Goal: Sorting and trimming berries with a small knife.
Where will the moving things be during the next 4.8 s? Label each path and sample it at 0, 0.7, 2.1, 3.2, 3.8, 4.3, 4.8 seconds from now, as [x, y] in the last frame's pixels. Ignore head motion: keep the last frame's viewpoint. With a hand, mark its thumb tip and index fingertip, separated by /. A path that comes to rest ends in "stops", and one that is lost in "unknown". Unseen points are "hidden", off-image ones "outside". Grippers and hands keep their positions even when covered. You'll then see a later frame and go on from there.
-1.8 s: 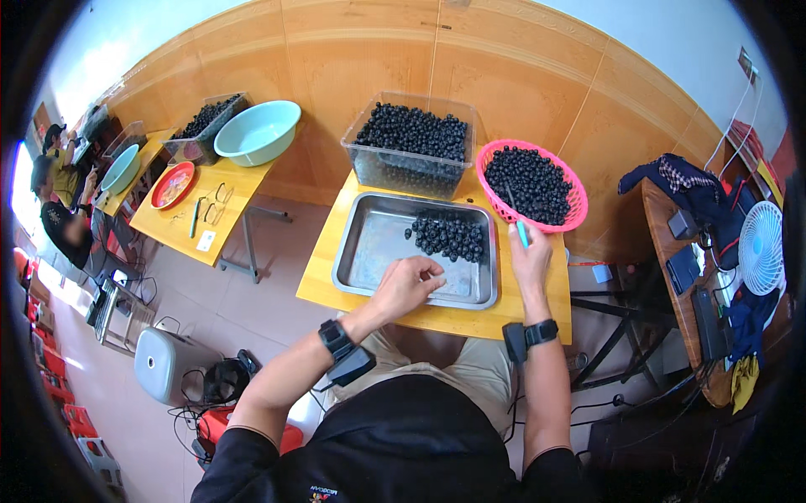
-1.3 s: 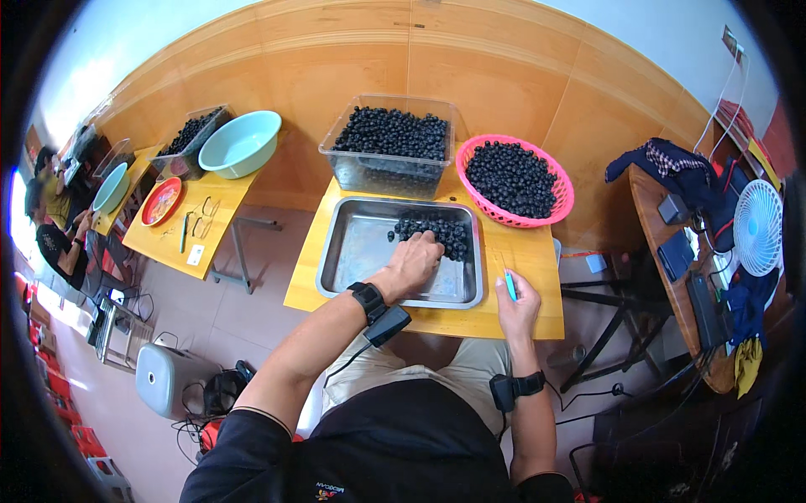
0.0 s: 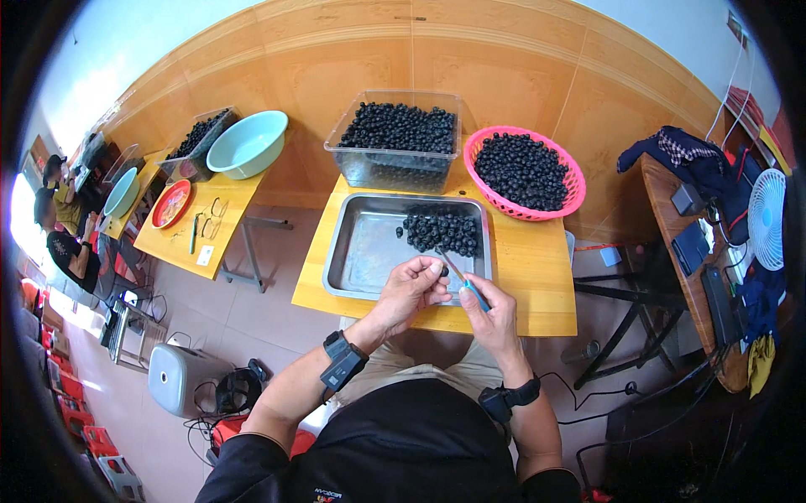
small knife with turquoise handle: [465, 280] [450, 292] [445, 293] [506, 212] [493, 280] [476, 280] [445, 286]
dark berry: [443, 270] [439, 292] [427, 294] hidden hidden hidden hidden
dark berry: [399, 231] [399, 231] [399, 231] [399, 231] [401, 232] [409, 257] [419, 270]
left hand: [436, 266]/[446, 268] [429, 283]/[438, 282] [417, 294]/[426, 292] [399, 247]/[393, 237] [402, 238]/[401, 232] [406, 260]/[408, 254] [410, 268]/[423, 261]
right hand: [463, 291]/[466, 277] [453, 301]/[457, 286] [443, 305]/[448, 285] [504, 218]/[515, 205] [486, 288]/[495, 275] [469, 288]/[476, 275] [447, 298]/[453, 282]

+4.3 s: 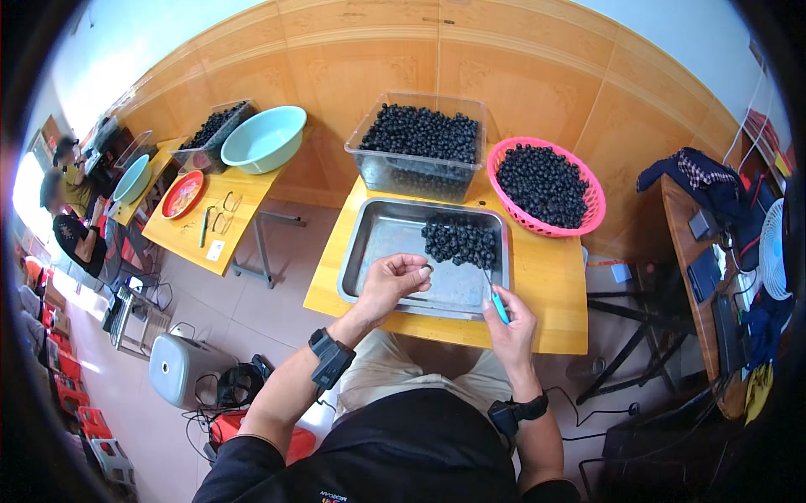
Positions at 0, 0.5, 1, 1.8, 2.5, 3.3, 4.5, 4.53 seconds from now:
small knife with turquoise handle: [494, 294] [463, 301] [460, 306] [448, 309] [525, 245] [517, 298] [464, 297] [464, 297]
dark berry: [428, 268] [440, 284] [439, 298] [444, 316] hidden hidden hidden hidden
left hand: [424, 271]/[426, 264] [429, 280]/[442, 273] [427, 287]/[438, 285] [435, 309]/[444, 307] [418, 256]/[414, 254] [425, 238]/[426, 229] [432, 277]/[438, 276] [433, 278]/[439, 277]
right hand: [486, 303]/[494, 289] [465, 313]/[471, 296] [459, 318]/[468, 301] [442, 321]/[447, 300] [520, 250]/[531, 240] [509, 306]/[517, 295] [465, 308]/[472, 294] [464, 309]/[471, 294]

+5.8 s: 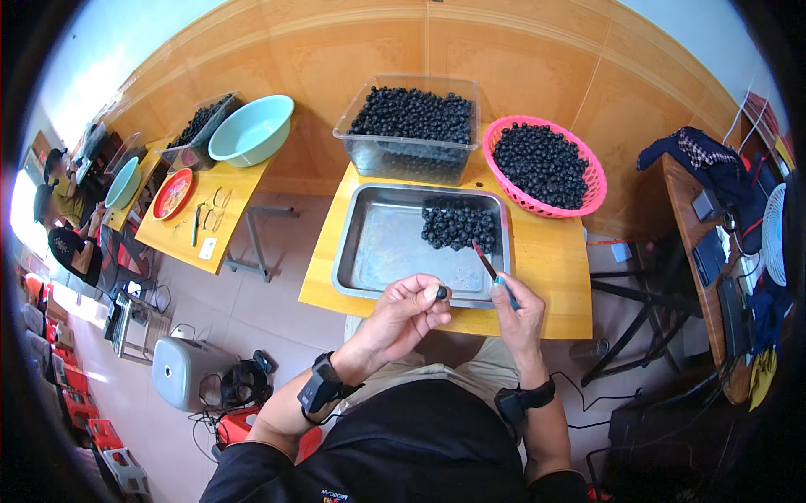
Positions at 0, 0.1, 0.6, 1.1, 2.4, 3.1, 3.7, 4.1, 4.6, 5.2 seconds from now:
small knife with turquoise handle: [495, 275] [481, 278] [450, 296] [537, 168] [498, 281] [483, 265] [487, 261] [457, 288] [478, 276] [455, 284]
dark berry: hidden hidden hidden hidden [434, 242] [461, 282] [456, 287] [449, 283] [445, 296] [446, 295]
left hand: [431, 287]/[441, 283] [427, 284]/[436, 280] [436, 297]/[446, 293] [439, 286]/[437, 283] [429, 238]/[436, 241] [453, 278]/[467, 274] [446, 285]/[455, 282] [437, 281]/[447, 277] [433, 290]/[443, 290] [438, 291]/[441, 289]
right hand: [493, 287]/[496, 275] [482, 292]/[484, 276] [444, 306]/[447, 284] [533, 179]/[548, 166] [490, 287]/[497, 274] [468, 281]/[466, 272] [473, 284]/[467, 282] [460, 302]/[463, 283] [477, 286]/[480, 271] [447, 295]/[454, 279]

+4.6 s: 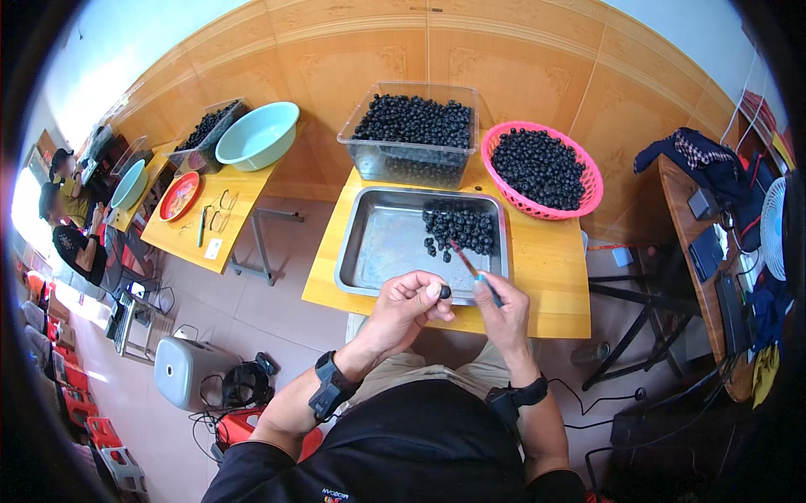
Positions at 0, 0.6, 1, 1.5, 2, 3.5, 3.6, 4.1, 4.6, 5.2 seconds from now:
small knife with turquoise handle: [476, 274] [453, 282] [537, 176] [510, 256] [495, 264] [486, 275] [485, 276] [470, 289] [467, 292] [455, 283]
dark berry: hidden hidden hidden hidden [446, 262] hidden hidden [460, 280] [454, 290] [450, 291]
left hand: [431, 286]/[442, 286] [437, 289]/[441, 287] [433, 270]/[431, 261] [446, 263]/[447, 255] [449, 270]/[443, 264] [441, 275]/[448, 271] [449, 273]/[456, 268] [450, 274]/[461, 271] [445, 281]/[454, 275] [441, 285]/[450, 280]
right hand: [475, 283]/[478, 270] [446, 292]/[453, 276] [533, 185]/[546, 175] [504, 265]/[512, 253] [494, 275]/[500, 262] [471, 295]/[475, 279] [479, 294]/[482, 277] [471, 302]/[478, 284] [467, 303]/[475, 284] [448, 296]/[452, 273]

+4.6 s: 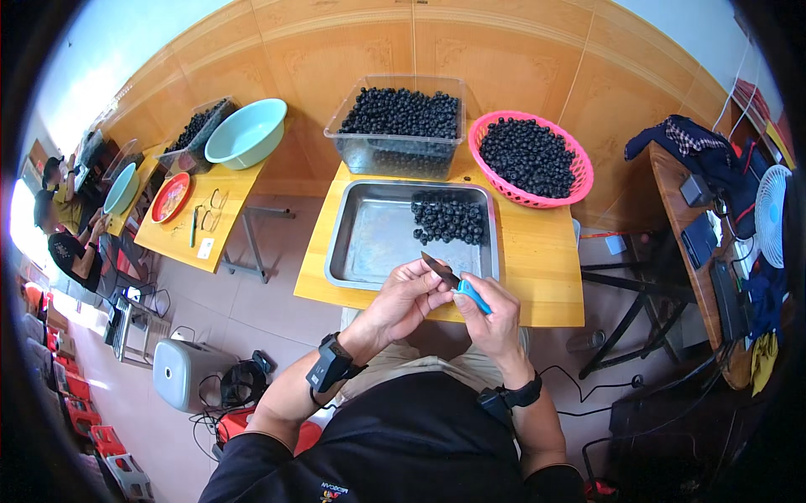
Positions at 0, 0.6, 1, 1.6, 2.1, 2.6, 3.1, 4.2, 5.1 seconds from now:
small knife with turquoise handle: [457, 283] [445, 275] [486, 212] [500, 227] [486, 247] [467, 259] [447, 269] [465, 258] [520, 177]
dark berry: hidden hidden hidden hidden [422, 234] [431, 250] [432, 259] [425, 266] hidden
left hand: [435, 272]/[444, 266] [431, 277]/[440, 271] [417, 262]/[414, 258] [417, 238]/[416, 229] [422, 244]/[423, 233] [423, 249]/[423, 246] [423, 255]/[430, 252] [415, 268]/[423, 263] [420, 249]/[413, 241]
right hand: [457, 294]/[465, 275] [437, 288]/[441, 264] [480, 218]/[489, 205] [493, 233]/[502, 221] [481, 258]/[488, 245] [462, 269]/[469, 255] [447, 280]/[454, 263] [456, 269]/[462, 250] [520, 186]/[532, 176]

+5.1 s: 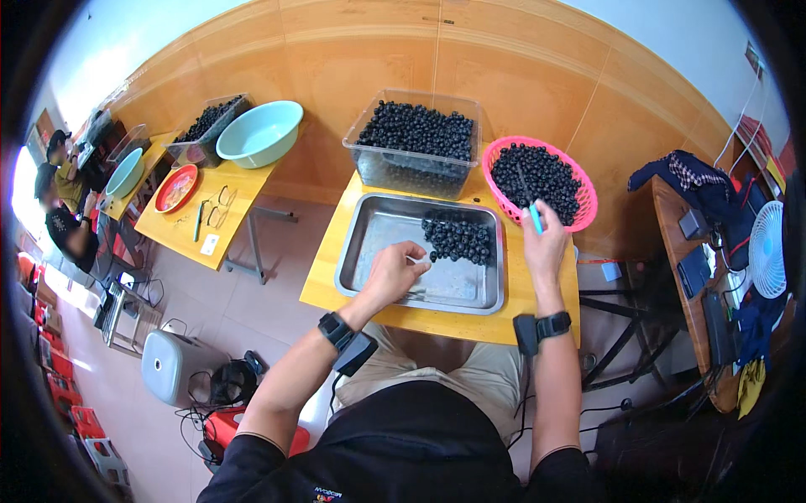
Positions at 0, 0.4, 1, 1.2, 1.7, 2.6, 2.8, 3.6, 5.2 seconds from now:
small knife with turquoise handle: [530, 204] [506, 260] [477, 272] [473, 273] [459, 279] [462, 282] [480, 269] [455, 283] [492, 274]
dark berry: hidden hidden [445, 262] [445, 266] [439, 269] [436, 280] [430, 280] [442, 306] hidden
left hand: [429, 265]/[422, 257] [435, 261]/[430, 252] [442, 265]/[444, 259] [444, 268]/[445, 261] [429, 267]/[440, 263] [425, 278]/[434, 277] [422, 278]/[431, 278] [434, 299]/[431, 297] [439, 267]/[441, 264]
right hand: [529, 212]/[541, 203] [499, 267]/[508, 256] [472, 280]/[478, 267] [466, 281]/[471, 266] [456, 292]/[464, 278] [463, 290]/[470, 274] [477, 281]/[481, 267] [445, 303]/[439, 306] [488, 282]/[493, 272]

